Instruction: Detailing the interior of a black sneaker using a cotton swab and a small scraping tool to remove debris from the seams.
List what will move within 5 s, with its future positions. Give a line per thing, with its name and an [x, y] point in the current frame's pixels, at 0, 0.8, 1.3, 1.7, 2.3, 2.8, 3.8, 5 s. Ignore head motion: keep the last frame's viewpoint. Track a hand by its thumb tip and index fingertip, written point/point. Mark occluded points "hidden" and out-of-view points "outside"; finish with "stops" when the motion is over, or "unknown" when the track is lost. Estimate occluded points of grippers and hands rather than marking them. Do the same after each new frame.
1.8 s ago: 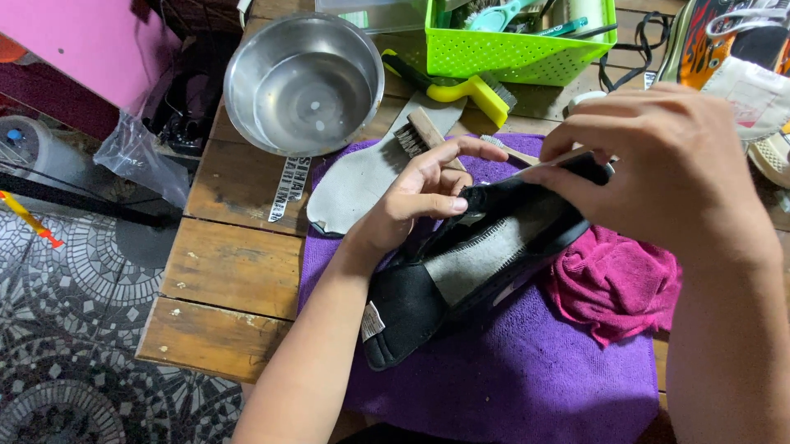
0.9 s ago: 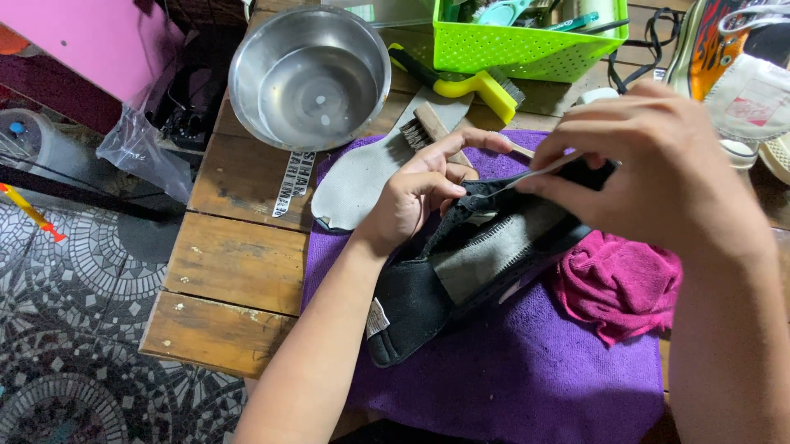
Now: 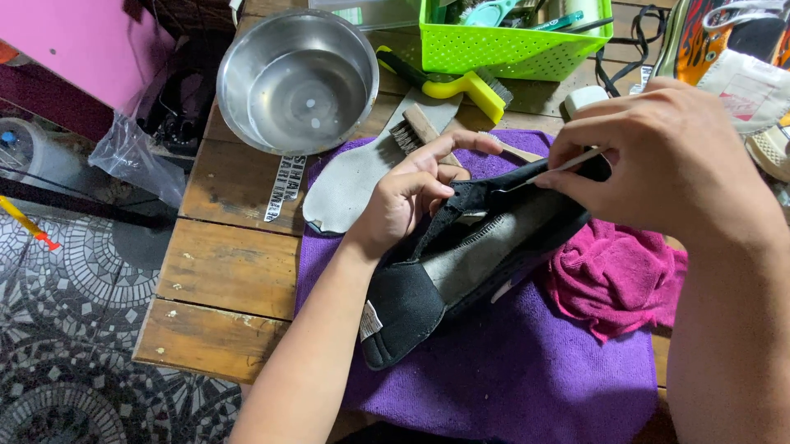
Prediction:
black Nike sneaker: [479, 252] [476, 251] [475, 252] [475, 251] [469, 245] [475, 246] [477, 245] [527, 235]
thin metal scraping tool: [568, 164] [539, 183] [515, 191] [533, 169] [596, 144] [576, 145] [628, 127] [580, 266]
left hand: [447, 195]/[496, 147] [448, 196]/[494, 151] [447, 196]/[494, 153] [443, 209]/[502, 155] [442, 208]/[496, 159] [465, 210]/[443, 188] [471, 211]/[446, 194] [573, 256]/[567, 239]
right hand: [543, 175]/[561, 171] [509, 195]/[528, 189] [483, 201]/[506, 197] [510, 182]/[528, 172] [546, 150]/[584, 157] [551, 142]/[590, 146] [578, 130]/[605, 134] [571, 271]/[578, 266]

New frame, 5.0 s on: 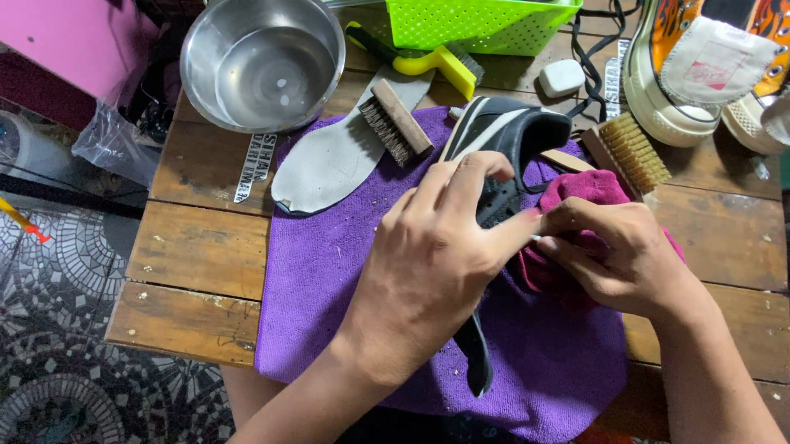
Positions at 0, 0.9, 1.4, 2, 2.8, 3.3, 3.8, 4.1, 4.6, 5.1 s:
black Nike sneaker: [484, 203] [484, 218] [468, 173] [453, 172] [452, 155] stops
thin metal scraping tool: [549, 241] [610, 211] [574, 215] [536, 213] [533, 203] [560, 185] [583, 246] [560, 244] [551, 254] [558, 263]
left hand: [529, 224]/[523, 206] [469, 227]/[473, 252] [446, 216]/[521, 159] [427, 163]/[490, 99] [488, 215]/[514, 132] [512, 178]/[486, 138] [509, 172]/[497, 155] [508, 166]/[490, 137] [509, 168]/[493, 138] [511, 165]/[474, 111]
right hand: [541, 246]/[548, 241] [597, 212]/[606, 205] [558, 205]/[553, 202] [548, 211]/[537, 225] [549, 215]/[536, 201] [571, 203]/[546, 201] [559, 227]/[551, 231] [521, 217]/[525, 213] [516, 222]/[520, 215] [517, 228]/[523, 226]

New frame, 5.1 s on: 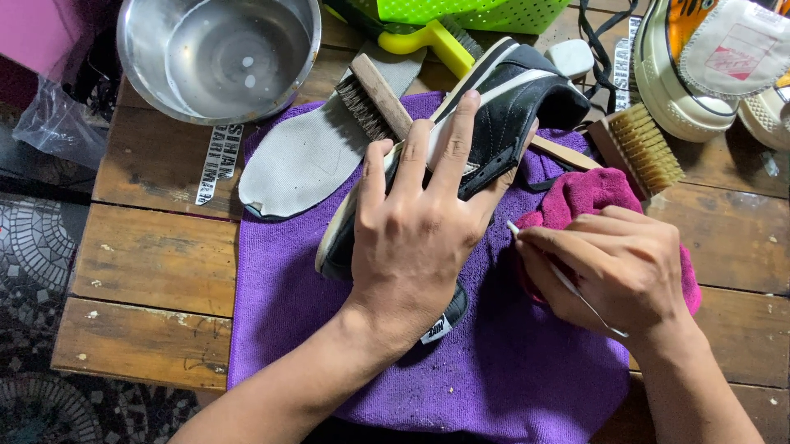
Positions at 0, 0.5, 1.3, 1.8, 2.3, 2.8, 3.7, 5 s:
thin metal scraping tool: [564, 279] [562, 267] [567, 257] [560, 261] [571, 276] [562, 263] [570, 279] [558, 267]
left hand: [516, 169]/[476, 105] [519, 173]/[471, 95] [519, 170]/[470, 94] [517, 171]/[475, 99] [514, 174]/[474, 100] [516, 171]/[477, 104] [512, 176]/[508, 146] [479, 168]/[543, 137]

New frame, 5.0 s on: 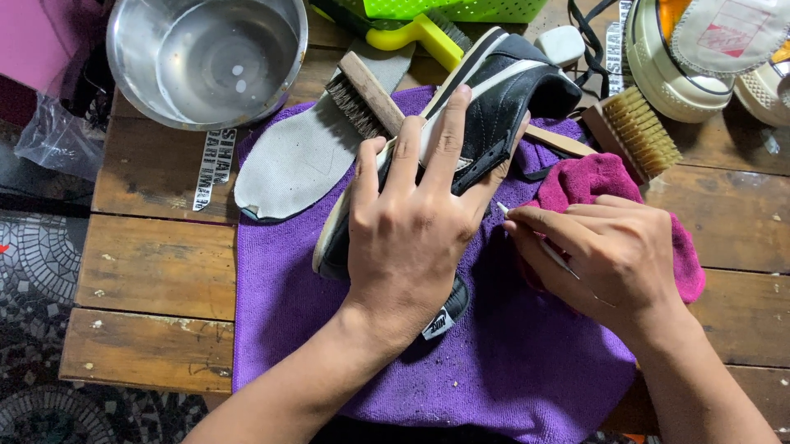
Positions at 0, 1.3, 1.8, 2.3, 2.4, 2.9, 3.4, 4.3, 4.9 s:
thin metal scraping tool: [554, 255] [572, 270] [573, 275] [571, 284] [572, 273] [570, 276] [571, 278] [579, 274] [561, 265]
left hand: [468, 160]/[530, 124] [507, 161]/[481, 127] [497, 163]/[510, 149] [481, 158]/[529, 127] [487, 163]/[523, 133] [477, 168]/[526, 130] [458, 165]/[528, 119] stops
right hand: [513, 225]/[515, 216] [519, 238]/[530, 231] [524, 242]/[529, 235] [521, 246]/[527, 244] [522, 237]/[531, 230] [524, 240]/[532, 237] [522, 239]/[531, 239] [524, 234]/[533, 231] [517, 230]/[522, 224]

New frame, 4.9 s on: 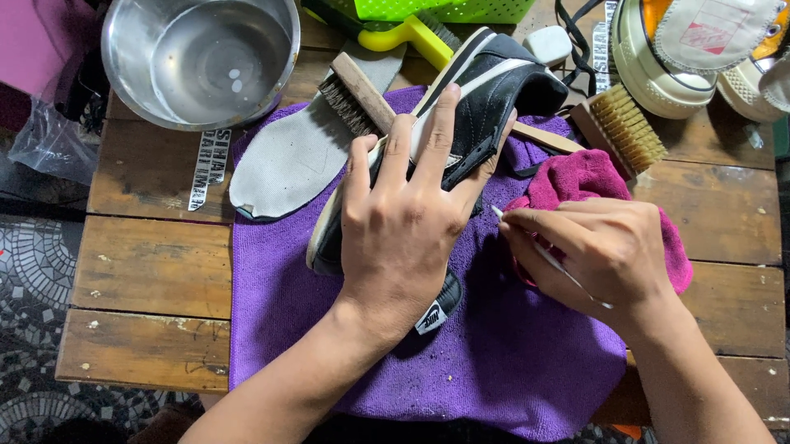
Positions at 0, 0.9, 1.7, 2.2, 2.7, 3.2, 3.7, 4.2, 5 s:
black Nike sneaker: [436, 148] [435, 147] [432, 148] [431, 148] [432, 149] [431, 148] [432, 149] [426, 149] [427, 183]
thin metal scraping tool: [549, 258] [553, 258] [553, 261] [558, 245] [555, 246] [579, 242] [582, 244] [614, 226] [588, 138]
left hand: [451, 165]/[513, 117] [457, 166]/[509, 125] [472, 168]/[505, 136] [462, 160]/[512, 127] [456, 164]/[516, 125] [459, 167]/[514, 133] [473, 170]/[503, 152] [447, 167]/[510, 122] [420, 256]/[382, 67]
right hand: [507, 225]/[512, 218] [507, 219]/[506, 219] [500, 227]/[504, 229] [503, 218]/[507, 213] [502, 222]/[505, 220] [517, 225]/[517, 221] [518, 235]/[520, 228] [547, 211]/[547, 204] [541, 188]/[567, 107]

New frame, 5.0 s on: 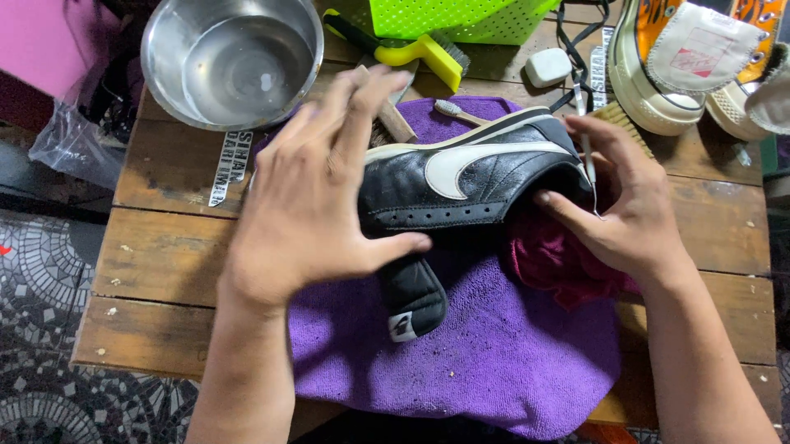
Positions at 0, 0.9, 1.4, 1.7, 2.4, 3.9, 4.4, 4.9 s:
black Nike sneaker: [438, 185] [441, 156] [458, 165] [440, 176] [594, 120] [487, 188] [454, 209] [461, 161]
thin metal scraping tool: [586, 148] [670, 153] [667, 164] [578, 173] [755, 164] [624, 125] [600, 118] [618, 117]
left hand: [430, 251]/[405, 76] [84, 162]/[270, 45] [204, 103]/[315, 69] [194, 86]/[279, 14] [259, 153]/[352, 17] [373, 102]/[389, 120] [467, 297]/[433, 194] [439, 263]/[531, 200]
right hand: [542, 194]/[567, 120] [581, 222]/[664, 104] [579, 229]/[643, 107] [504, 282]/[589, 113] [657, 217]/[789, 85] [727, 160]/[605, 113] [579, 190]/[640, 98] [569, 178]/[678, 90]

